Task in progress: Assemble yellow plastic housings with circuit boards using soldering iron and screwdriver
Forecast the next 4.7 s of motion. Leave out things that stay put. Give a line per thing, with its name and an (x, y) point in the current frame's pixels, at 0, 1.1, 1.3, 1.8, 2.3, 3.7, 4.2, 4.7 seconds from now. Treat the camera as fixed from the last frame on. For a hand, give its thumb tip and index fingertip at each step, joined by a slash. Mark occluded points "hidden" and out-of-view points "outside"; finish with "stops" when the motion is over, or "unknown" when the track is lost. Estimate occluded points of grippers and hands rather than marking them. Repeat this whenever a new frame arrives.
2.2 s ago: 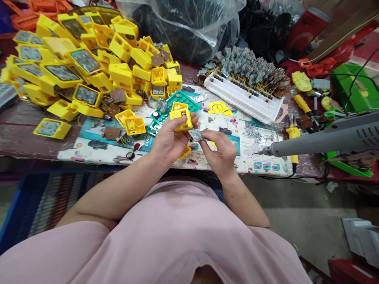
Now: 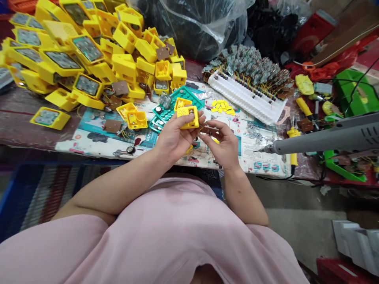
yellow plastic housing: (188, 118) (185, 115) (187, 117) (192, 123) (193, 124) (209, 146) (211, 146) (205, 142)
small brown and green circuit board: (204, 129) (202, 130) (206, 130) (206, 136) (207, 139) (223, 150) stops
left hand: (195, 116)/(194, 109) (190, 114)/(193, 108) (189, 112)/(194, 108) (202, 122)/(196, 111) (203, 125)/(197, 112) (200, 155)/(204, 149) (207, 153)/(218, 137) (201, 150)/(212, 132)
right hand: (200, 135)/(205, 123) (200, 137)/(199, 125) (206, 137)/(204, 127) (206, 135)/(206, 126) (207, 133)/(207, 128) (225, 145)/(223, 145) (226, 151)/(225, 148) (225, 149)/(225, 144)

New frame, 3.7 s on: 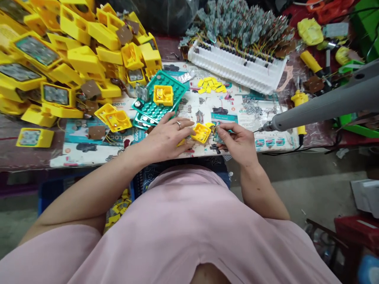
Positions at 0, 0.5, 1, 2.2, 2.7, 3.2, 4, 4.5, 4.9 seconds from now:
yellow plastic housing: (201, 133) (203, 132) (197, 129) (203, 116) (198, 122) (191, 117) (193, 127) (193, 111) (191, 110)
small brown and green circuit board: (216, 134) (219, 139) (217, 137) (221, 107) (221, 110) (214, 120) (214, 115) hidden hidden
left hand: (193, 144)/(196, 137) (200, 141)/(210, 121) (193, 139)/(201, 116) (190, 109)/(203, 112) (197, 125)/(199, 120) (188, 127)/(192, 106) (191, 137)/(192, 114) (185, 99)/(199, 109) (181, 100)/(199, 109)
right hand: (217, 128)/(216, 129) (219, 134)/(219, 131) (216, 133)/(217, 127) (231, 87)/(212, 106) (231, 94)/(219, 118) (213, 107)/(208, 106) (210, 115)/(207, 105) (207, 111)/(205, 112) (208, 111)/(206, 112)

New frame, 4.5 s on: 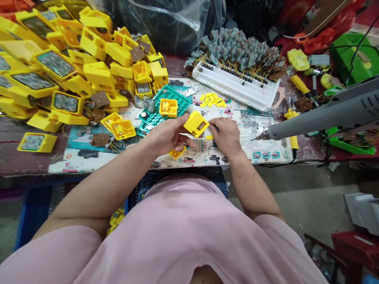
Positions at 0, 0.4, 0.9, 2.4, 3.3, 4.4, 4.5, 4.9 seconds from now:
yellow plastic housing: (196, 124) (194, 123) (194, 124) (204, 121) (201, 135) (235, 122) (236, 123) (239, 125)
left hand: (189, 113)/(201, 122) (185, 114)/(201, 122) (184, 118)/(201, 123) (188, 114)/(195, 110) (194, 124)/(203, 121) (200, 138)/(205, 127) (198, 136)/(202, 129) (188, 131)/(194, 131)
right hand: (208, 124)/(207, 124) (210, 124)/(207, 124) (208, 123)/(206, 124) (208, 129)/(207, 118) (199, 138)/(197, 122) (246, 115)/(225, 110) (247, 117)/(228, 110) (253, 120)/(235, 114)

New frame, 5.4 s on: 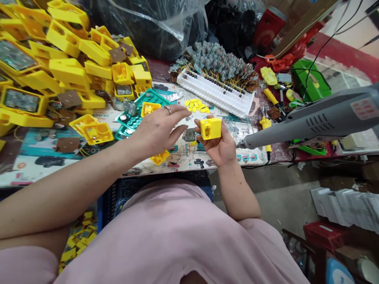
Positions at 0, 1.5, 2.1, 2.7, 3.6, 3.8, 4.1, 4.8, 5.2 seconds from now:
yellow plastic housing: (211, 129) (193, 151) stops
yellow soldering gun: (266, 130) hidden (267, 139) (335, 200) (243, 172) (241, 169) (235, 156) (224, 176) (219, 173)
left hand: (184, 126)/(189, 117) (187, 147)/(188, 143) (193, 147)/(189, 146) (246, 195)/(252, 194) (252, 166)/(244, 161) (253, 177)/(242, 169) (236, 167)/(237, 159) (188, 148)/(184, 149) (188, 147)/(184, 148)
right hand: (221, 119)/(207, 119) (193, 163)/(195, 148) (264, 138)/(266, 139) (300, 213)/(301, 213) (219, 202)/(228, 185) (239, 187)/(255, 159) (247, 167)/(249, 142) (219, 184)/(232, 175) (213, 178)/(225, 182)

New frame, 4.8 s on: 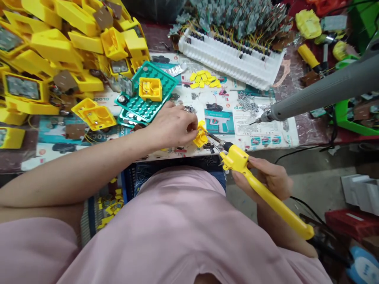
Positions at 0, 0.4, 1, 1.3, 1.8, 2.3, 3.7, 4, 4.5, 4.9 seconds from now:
yellow plastic housing: (200, 135) (200, 135) (202, 137) (203, 138) (202, 138) (201, 136) (192, 106) (187, 108) (196, 115) (195, 110)
yellow soldering gun: (238, 162) (231, 158) (231, 161) (230, 160) (252, 152) (215, 120) (234, 111) (225, 98) (219, 101) (223, 103)
left hand: (196, 131)/(191, 132) (194, 130)/(191, 131) (195, 129)/(192, 129) (197, 130)/(193, 131) (195, 135)/(195, 132) (197, 151)/(203, 147) (195, 115)/(198, 105) (189, 113)/(193, 112) (199, 126)/(199, 108) (198, 120)/(200, 109)
right hand: (231, 170)/(248, 161) (225, 164)/(238, 169) (222, 169)/(238, 171) (231, 174)/(235, 170) (235, 176)/(251, 147) (204, 132)/(201, 124) (213, 126)/(213, 115) (195, 119)/(204, 98) (197, 122)/(201, 100) (205, 117)/(205, 101)

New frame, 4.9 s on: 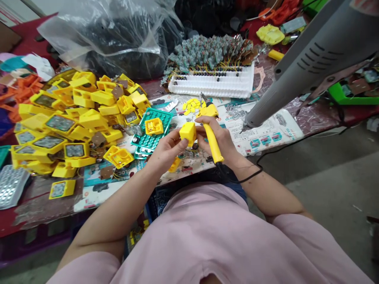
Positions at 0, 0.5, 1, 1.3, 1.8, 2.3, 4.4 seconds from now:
yellow plastic housing: (188, 133) (190, 137) (192, 136) (192, 134) (182, 126) (166, 118) hidden
yellow soldering gun: (208, 121) (205, 123) (205, 122) (205, 117) (215, 120) (216, 127) outside
left hand: (190, 141)/(192, 131) (194, 148)/(192, 130) (198, 147)/(196, 127) (197, 146)/(194, 128) (187, 131)/(184, 128) (152, 114)/(173, 120) unknown
right hand: (198, 136)/(194, 123) (193, 139)/(192, 123) (192, 141)/(190, 126) (194, 139)/(191, 120) (213, 135)/(202, 127) (208, 141)/(204, 134) (346, 148)/(349, 135)

